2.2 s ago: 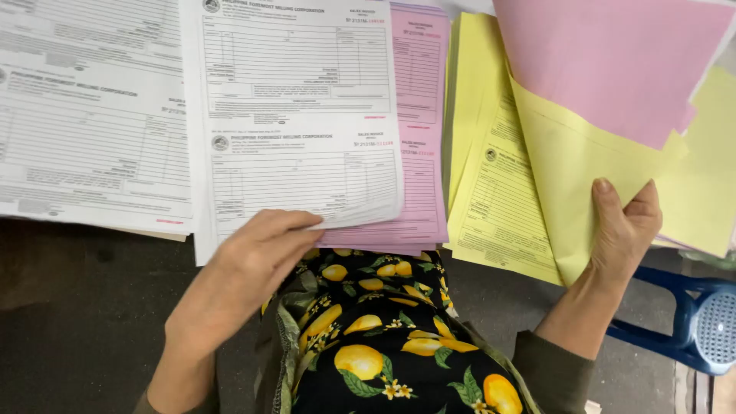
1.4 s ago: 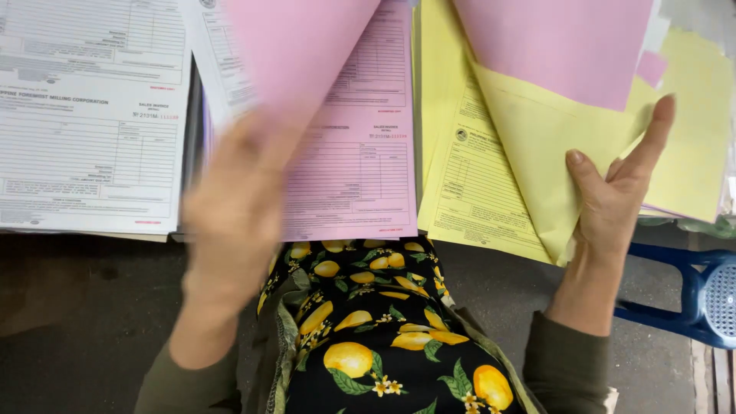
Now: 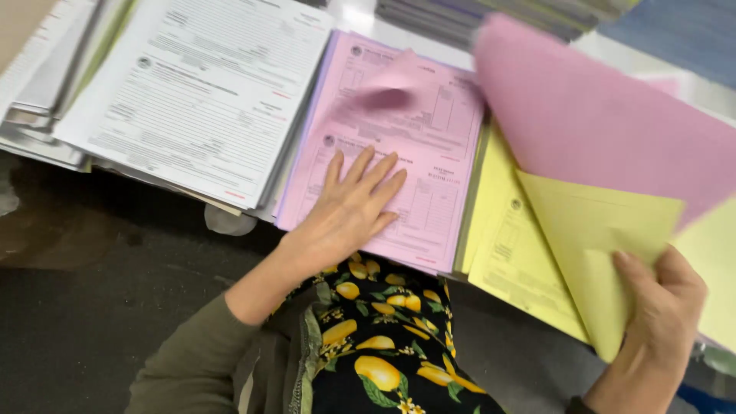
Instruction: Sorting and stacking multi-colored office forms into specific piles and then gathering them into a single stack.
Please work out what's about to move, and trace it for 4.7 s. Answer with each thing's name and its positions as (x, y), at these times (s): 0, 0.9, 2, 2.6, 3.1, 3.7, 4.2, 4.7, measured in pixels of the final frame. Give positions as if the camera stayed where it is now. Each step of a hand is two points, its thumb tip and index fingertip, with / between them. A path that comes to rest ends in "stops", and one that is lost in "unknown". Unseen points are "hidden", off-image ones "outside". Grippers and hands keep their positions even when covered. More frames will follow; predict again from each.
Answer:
bundle of yellow, pink and white forms: (598, 184) (614, 172) (602, 171) (601, 169) (578, 167) (545, 165) (623, 180) (610, 181)
white invoice sheet: (207, 92) (224, 98) (369, 139) (382, 106) (501, 167) (446, 174) hidden hidden
pink invoice sheet: (391, 149) (391, 149) (391, 149) (374, 157) (567, 270) (552, 225) hidden hidden
left hand: (393, 214)/(402, 172) (174, 188)/(166, 178) (327, 259)/(366, 234) (311, 212)/(314, 206) (475, 265)/(499, 255) (528, 239)/(531, 233) (196, 185)/(223, 145) (183, 193)/(172, 175)
right hand: (614, 260)/(620, 242) (610, 258)/(622, 244) (601, 238)/(613, 227) (599, 222)/(633, 202) unknown

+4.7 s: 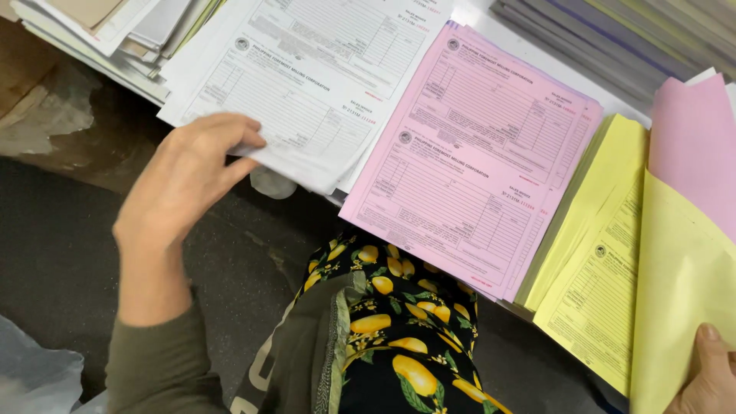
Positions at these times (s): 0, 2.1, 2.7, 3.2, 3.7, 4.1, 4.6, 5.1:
bundle of yellow, pink and white forms: (690, 230) hidden (656, 179) (636, 160) (626, 169) (657, 169) (655, 152) (652, 134)
white invoice sheet: (305, 80) (549, 191) (541, 162) (560, 133) hidden hidden hidden hidden
pink invoice sheet: (471, 161) (655, 200) (647, 266) (535, 155) hidden hidden hidden hidden
yellow invoice sheet: (598, 265) (598, 265) (638, 300) (658, 273) (647, 274) (696, 283) hidden hidden
left hand: (257, 154)/(251, 134) (527, 293)/(555, 286) (613, 272)/(605, 266) (662, 241)/(674, 234) (636, 261)/(705, 272) (621, 328)/outside (601, 347)/(648, 263) outside
right hand: (698, 333)/(702, 315) outside outside (689, 272)/(711, 246) (698, 259)/(705, 230) outside unknown

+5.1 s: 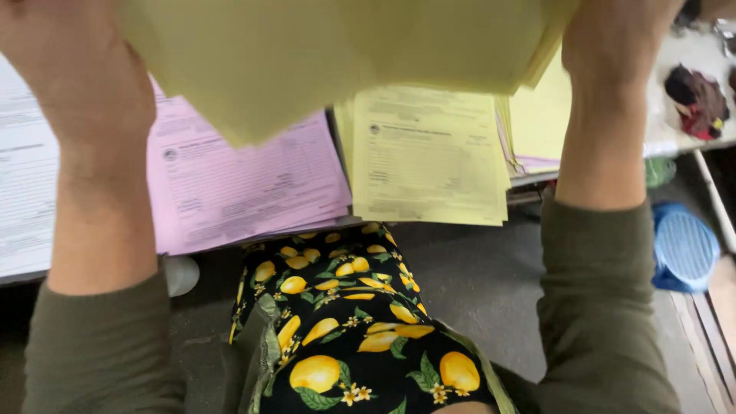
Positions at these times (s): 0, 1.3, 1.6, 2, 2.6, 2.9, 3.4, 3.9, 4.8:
bundle of yellow, pink and white forms: (345, 52) (318, 68) (313, 92) (316, 54) (341, 86) (460, 93) (569, 108) (572, 120) (572, 120)
left hand: (53, 28)/(57, 45) (143, 48)/(127, 43) (169, 105)/(159, 63) (143, 31)/(142, 51) (234, 146)/(89, 41) (258, 172)/(216, 115) (264, 190)/(237, 149) stops
right hand: outside (486, 59)/(500, 37) (436, 75)/(438, 55) outside/(495, 10) (427, 122)/(429, 114) (518, 94)/(522, 74) (597, 157)/(607, 149) (581, 191)/(581, 187) (596, 179)/(596, 174)

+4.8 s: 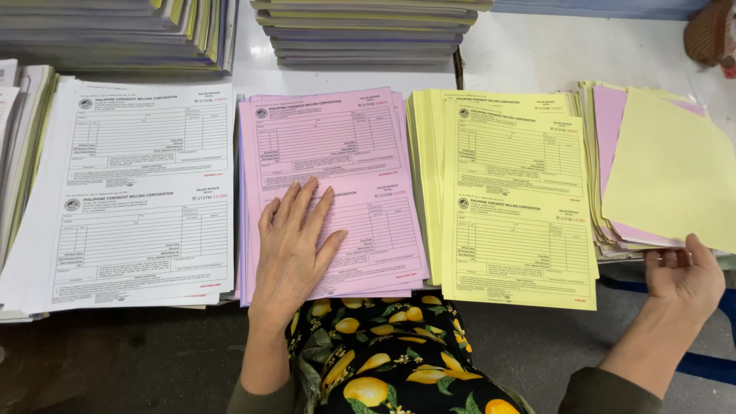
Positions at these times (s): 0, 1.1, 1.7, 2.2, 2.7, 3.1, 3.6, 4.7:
bundle of yellow, pink and white forms: (669, 170) (675, 151) hidden hidden hidden hidden hidden hidden
thick stack of collated forms: (650, 178) (647, 161) outside (527, 153) (425, 201) (476, 158) (443, 170) (447, 152)
left hand: (345, 232)/(328, 193) (343, 229)/(328, 190) (346, 232)/(326, 184) (250, 172)/(314, 158) (339, 228)/(338, 185) (306, 262)/(273, 171) (324, 304)/(214, 184) (291, 220)/(259, 180)
right hand: (692, 239)/(693, 234) (683, 195)/(674, 187) outside (661, 252)/(641, 237) (501, 209)/(506, 198) (571, 216)/(583, 197) (530, 211)/(574, 158) (548, 173)/(585, 148)

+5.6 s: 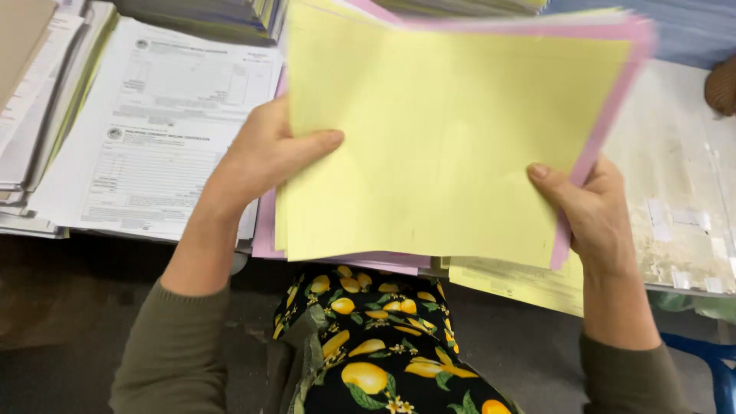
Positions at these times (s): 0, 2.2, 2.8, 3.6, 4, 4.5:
thick stack of collated forms: (449, 138) (400, 190) (418, 163) (409, 185) (445, 140) (470, 113)
left hand: (340, 144)/(344, 113) (278, 387)/(297, 362) (315, 165)/(279, 111) (320, 175)/(314, 141) (302, 174)/(305, 133) (300, 178)/(302, 154)
right hand: (533, 172)/(529, 163) (478, 201)/(504, 168) (506, 203)/(524, 165) (489, 198)/(501, 171) (532, 202)/(561, 160) (536, 213)/(590, 185)

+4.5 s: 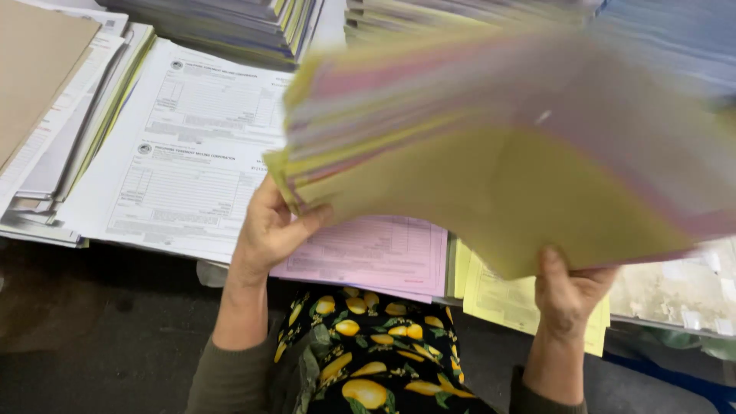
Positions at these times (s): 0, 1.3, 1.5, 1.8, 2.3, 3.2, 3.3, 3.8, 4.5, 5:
thick stack of collated forms: (495, 155) (408, 209) (409, 208) (410, 210) (407, 203) (424, 163) (424, 163) (451, 188) (463, 185) (429, 212)
left hand: (326, 211)/(329, 187) (343, 199)/(342, 166) (343, 200)/(342, 168) (342, 200)/(341, 170) (333, 198)/(341, 178) (281, 204)/(280, 164) (282, 204)/(281, 165) (294, 204)/(295, 174) (324, 209)/(325, 168) (345, 185)/(343, 156)

